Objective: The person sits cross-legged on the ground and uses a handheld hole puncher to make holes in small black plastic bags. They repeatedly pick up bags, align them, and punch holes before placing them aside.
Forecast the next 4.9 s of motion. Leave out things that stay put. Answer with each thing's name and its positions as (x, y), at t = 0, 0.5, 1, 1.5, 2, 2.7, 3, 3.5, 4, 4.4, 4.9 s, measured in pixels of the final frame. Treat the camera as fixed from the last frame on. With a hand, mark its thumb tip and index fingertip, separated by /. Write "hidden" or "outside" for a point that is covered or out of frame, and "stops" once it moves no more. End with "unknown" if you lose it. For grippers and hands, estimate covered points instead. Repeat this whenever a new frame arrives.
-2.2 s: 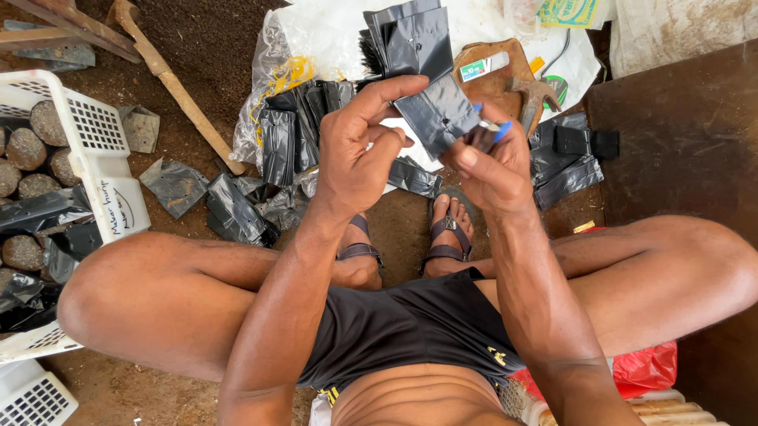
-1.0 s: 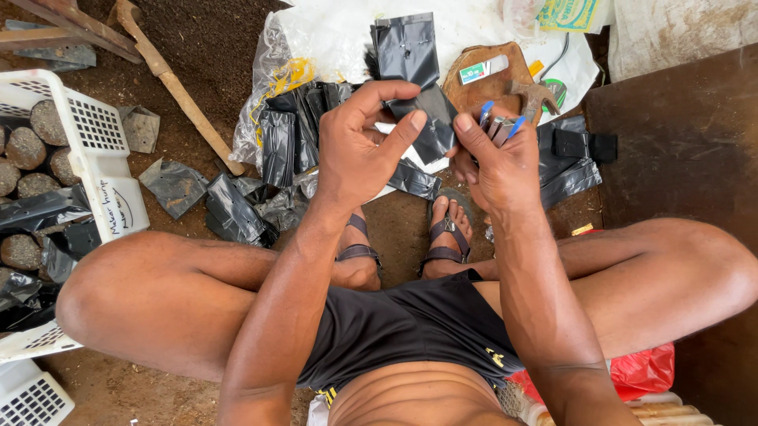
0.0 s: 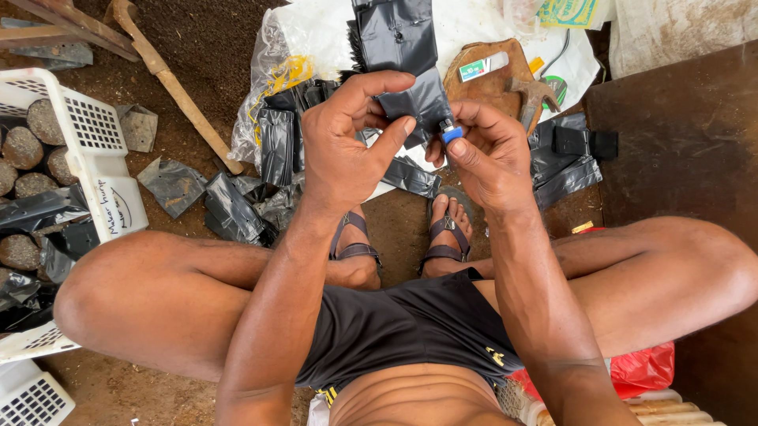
bundle of small black plastic bags: (409, 71) (409, 74) (409, 71) (416, 74) (417, 74) (415, 99) (416, 90) (413, 76) (398, 65) (414, 75) (418, 75)
small blue and metal stapler-like puncher: (450, 131) (452, 130) (451, 136) (444, 139) (484, 131) (486, 132) (497, 135) (492, 131) (446, 132) (453, 131) (458, 133)
left hand: (412, 121)/(406, 81) (416, 123)/(410, 83) (413, 118)/(409, 79) (417, 120)/(417, 82) (401, 125)/(416, 79) (386, 96)/(409, 80) (388, 107)/(413, 91) (413, 119)/(408, 80) (402, 115)/(394, 68) (413, 125)/(408, 82) (416, 127)/(413, 83)
right hand: (453, 142)/(444, 111) (457, 142)/(446, 112) (456, 145)/(442, 121) (448, 148)/(439, 124) (458, 151)/(450, 124) (440, 125)/(451, 130) (454, 117)/(461, 115) (451, 127)/(455, 130) (449, 142)/(439, 114) (454, 141)/(445, 111) (462, 144)/(450, 119)

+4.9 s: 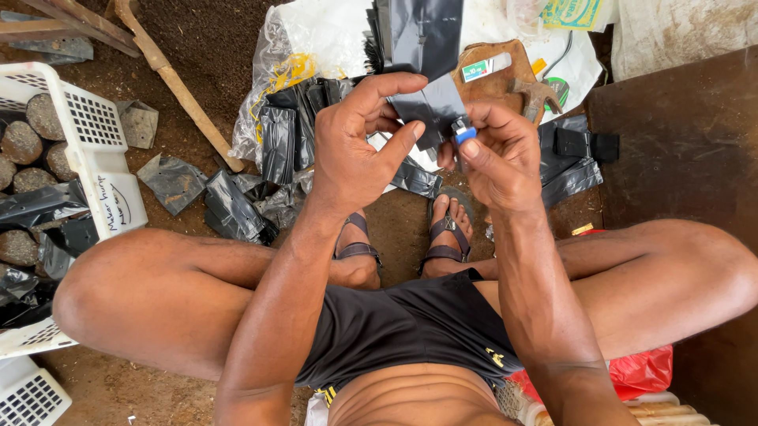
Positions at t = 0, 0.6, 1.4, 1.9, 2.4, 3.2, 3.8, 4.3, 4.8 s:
bundle of small black plastic bags: (424, 73) (428, 73) (429, 88) (432, 89) (431, 87) (385, 60) (402, 68) (403, 67) (423, 76)
small blue and metal stapler-like puncher: (463, 133) (454, 140) (515, 135) (515, 123) (504, 133) (467, 126) (448, 137) (451, 136) (454, 134)
left hand: (420, 126)/(419, 81) (418, 117)/(422, 81) (421, 117)/(422, 76) (418, 114)/(432, 81) (406, 108)/(423, 84) (379, 86)/(380, 60) (389, 94)/(394, 67) (389, 94)/(395, 72) (405, 104)/(413, 84)
right hand: (466, 143)/(455, 118) (457, 150)/(444, 126) (473, 128)/(484, 131) (459, 125)/(483, 98) (461, 112)/(467, 113) (475, 136)/(445, 97) (454, 143)/(437, 117) (459, 149)/(443, 117) (455, 143)/(448, 115)

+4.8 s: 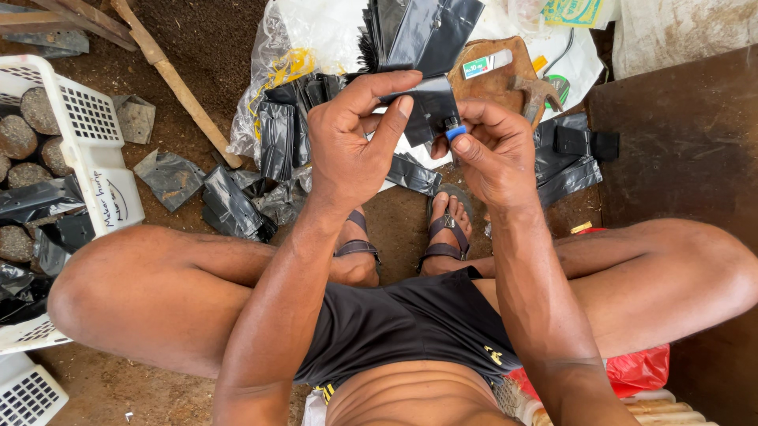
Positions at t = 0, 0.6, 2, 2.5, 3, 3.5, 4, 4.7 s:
bundle of small black plastic bags: (424, 72) (428, 73) (444, 90) (431, 85) (431, 80) (392, 55) (410, 67) (417, 70)
small blue and metal stapler-like puncher: (455, 131) (454, 137) (532, 125) (509, 122) (505, 121) (438, 127) (447, 126) (451, 130)
left hand: (407, 100)/(415, 80) (410, 103)/(418, 78) (425, 119)/(410, 73) (412, 105)/(424, 83) (420, 107)/(422, 84) (380, 85)/(382, 57) (397, 94)/(402, 67) (404, 98)/(409, 72)
right hand: (456, 141)/(449, 112) (460, 148)/(447, 122) (500, 115)/(487, 80) (458, 117)/(473, 120) (469, 112)/(467, 121) (448, 137)/(434, 112) (456, 136)/(442, 104) (463, 139)/(442, 115)

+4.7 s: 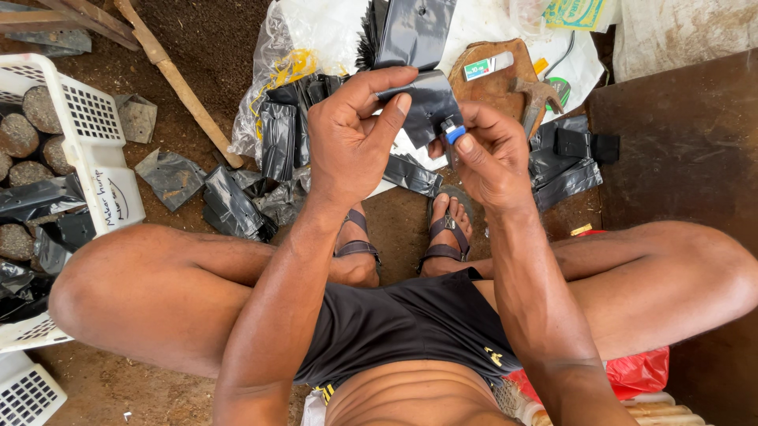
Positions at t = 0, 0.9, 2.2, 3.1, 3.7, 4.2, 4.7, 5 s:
bundle of small black plastic bags: (419, 71) (426, 73) (425, 94) (392, 62) (402, 69) (414, 77) stops
small blue and metal stapler-like puncher: (452, 131) (447, 136) (507, 120) (455, 126) (440, 132) (448, 131) (448, 126) (448, 134)
left hand: (406, 99)/(411, 73) (413, 102)/(418, 76) (409, 102)/(416, 78) (383, 85)/(381, 56) (390, 94)/(391, 64) (402, 100)/(404, 74) stops
right hand: (464, 140)/(444, 116) (450, 141)/(443, 131) (453, 114)/(469, 116) (473, 129)/(438, 109) (445, 143)/(438, 117) (451, 142)/(442, 112) (452, 136)/(445, 115) (455, 146)/(443, 117)

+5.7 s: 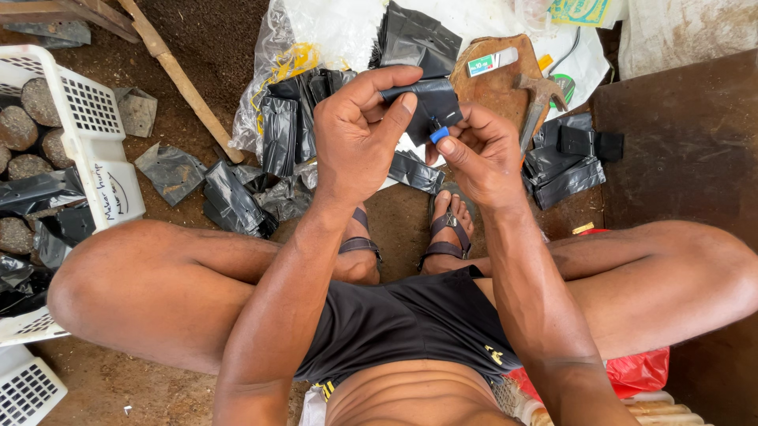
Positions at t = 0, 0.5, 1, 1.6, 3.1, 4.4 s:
bundle of small black plastic bags: (424, 78) (426, 82) (433, 86) (423, 81) (461, 102) (413, 75)
small blue and metal stapler-like puncher: (438, 133) (497, 134) (512, 116) (498, 124) (546, 121) (440, 136)
left hand: (410, 100)/(414, 73) (415, 100)/(417, 72) (412, 104)/(422, 81) (415, 101)/(413, 72) (438, 133)/(446, 118) (403, 91)/(404, 69)
right hand: (443, 142)/(437, 123) (451, 129)/(454, 132) (475, 118)/(476, 103) (459, 122)/(458, 127) (491, 104)/(503, 88) (439, 150)/(433, 116)

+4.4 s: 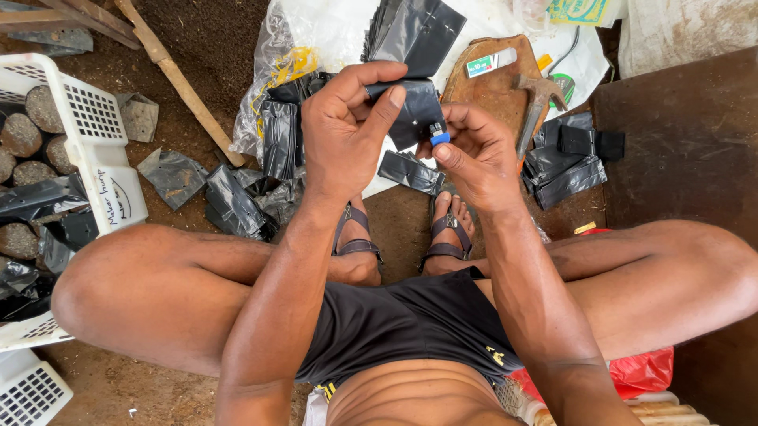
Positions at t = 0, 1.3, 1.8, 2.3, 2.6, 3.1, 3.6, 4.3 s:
bundle of small black plastic bags: (411, 76) (418, 79) (420, 79) (424, 81) (437, 95) (415, 84) (398, 64) (417, 73)
small blue and metal stapler-like puncher: (438, 136) (432, 145) (430, 143) (475, 136) (519, 115) (489, 127) (449, 132) (449, 131)
left hand: (401, 92)/(402, 70) (406, 95)/(407, 73) (407, 95)/(409, 73) (411, 97)/(413, 76) (416, 107)/(409, 66) (399, 96)/(403, 69) (395, 94)/(386, 56) (416, 115)/(411, 65)
right hand: (438, 150)/(432, 116) (432, 156)/(427, 135) (431, 156)/(426, 132) (437, 142)/(441, 133) (482, 115)/(478, 69) (442, 126)/(447, 129) (461, 135)/(433, 101) (449, 143)/(442, 112)

